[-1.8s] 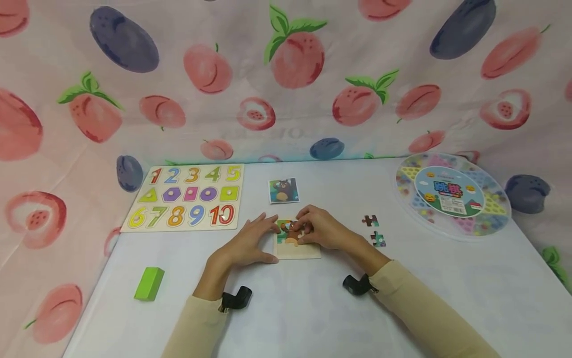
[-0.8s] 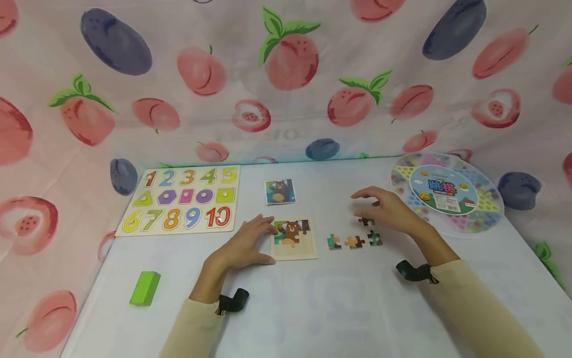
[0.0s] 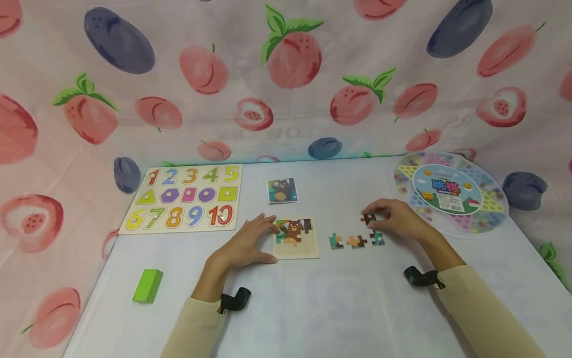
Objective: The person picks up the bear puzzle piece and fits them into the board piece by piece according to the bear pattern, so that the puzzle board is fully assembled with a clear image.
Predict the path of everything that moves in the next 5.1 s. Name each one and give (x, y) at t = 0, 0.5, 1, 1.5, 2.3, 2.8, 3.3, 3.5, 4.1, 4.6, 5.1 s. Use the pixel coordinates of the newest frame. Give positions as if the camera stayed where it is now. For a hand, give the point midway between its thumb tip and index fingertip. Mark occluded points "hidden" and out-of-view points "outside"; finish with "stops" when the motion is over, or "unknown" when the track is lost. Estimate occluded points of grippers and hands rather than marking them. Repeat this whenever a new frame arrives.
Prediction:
dark brown bear-arm puzzle piece: (368, 219) (367, 218) (366, 213) (349, 218) (316, 226) (307, 233) stops
right hand: (366, 219) (365, 221) (364, 216) (348, 221) (317, 227) (306, 234) stops

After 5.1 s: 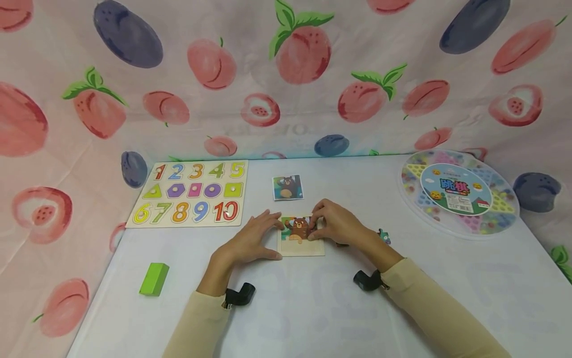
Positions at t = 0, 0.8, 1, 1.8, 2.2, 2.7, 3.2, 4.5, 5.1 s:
teal and orange corner puzzle piece: (341, 240) (341, 240) (341, 240) (341, 239) (341, 239) (333, 231) (316, 232) (288, 243) (288, 245)
right hand: (311, 235) (337, 234) (340, 240) (340, 243) (340, 244) (331, 232) (316, 234) (289, 247) (288, 248)

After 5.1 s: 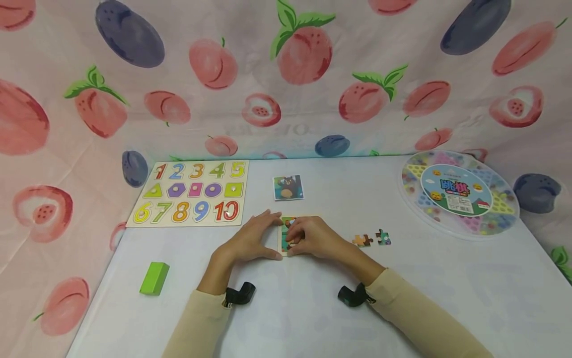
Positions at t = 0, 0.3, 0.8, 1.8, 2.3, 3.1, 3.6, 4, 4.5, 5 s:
orange and brown bear-belly puzzle piece: (363, 240) (363, 240) (363, 240) (363, 240) (363, 240) (363, 240) (363, 241) (361, 236) (355, 228) (334, 233)
right hand: (288, 248) (288, 248) (289, 247) (328, 228) (365, 230) (363, 241) (363, 242) (363, 237) (355, 231) (335, 236)

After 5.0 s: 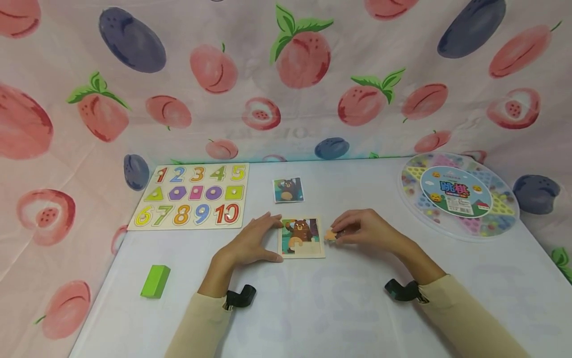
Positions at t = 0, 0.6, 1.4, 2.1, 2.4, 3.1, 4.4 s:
orange and brown bear-belly puzzle piece: (334, 235) (304, 242) (301, 244) stops
right hand: (335, 238) (306, 245) (301, 252) (302, 250) (302, 250) (306, 250) (387, 240)

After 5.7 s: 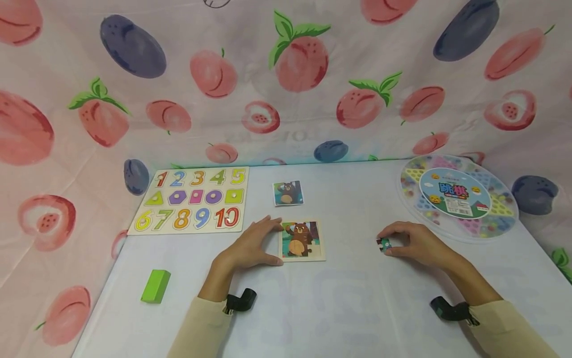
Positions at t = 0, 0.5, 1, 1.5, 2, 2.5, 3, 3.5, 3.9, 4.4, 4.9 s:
teal and dark brown corner puzzle piece: (383, 243) (381, 241) (359, 230) (340, 233) (321, 244) (315, 247) stops
right hand: (381, 245) (377, 243) (358, 232) (339, 235) (321, 248) (314, 251) stops

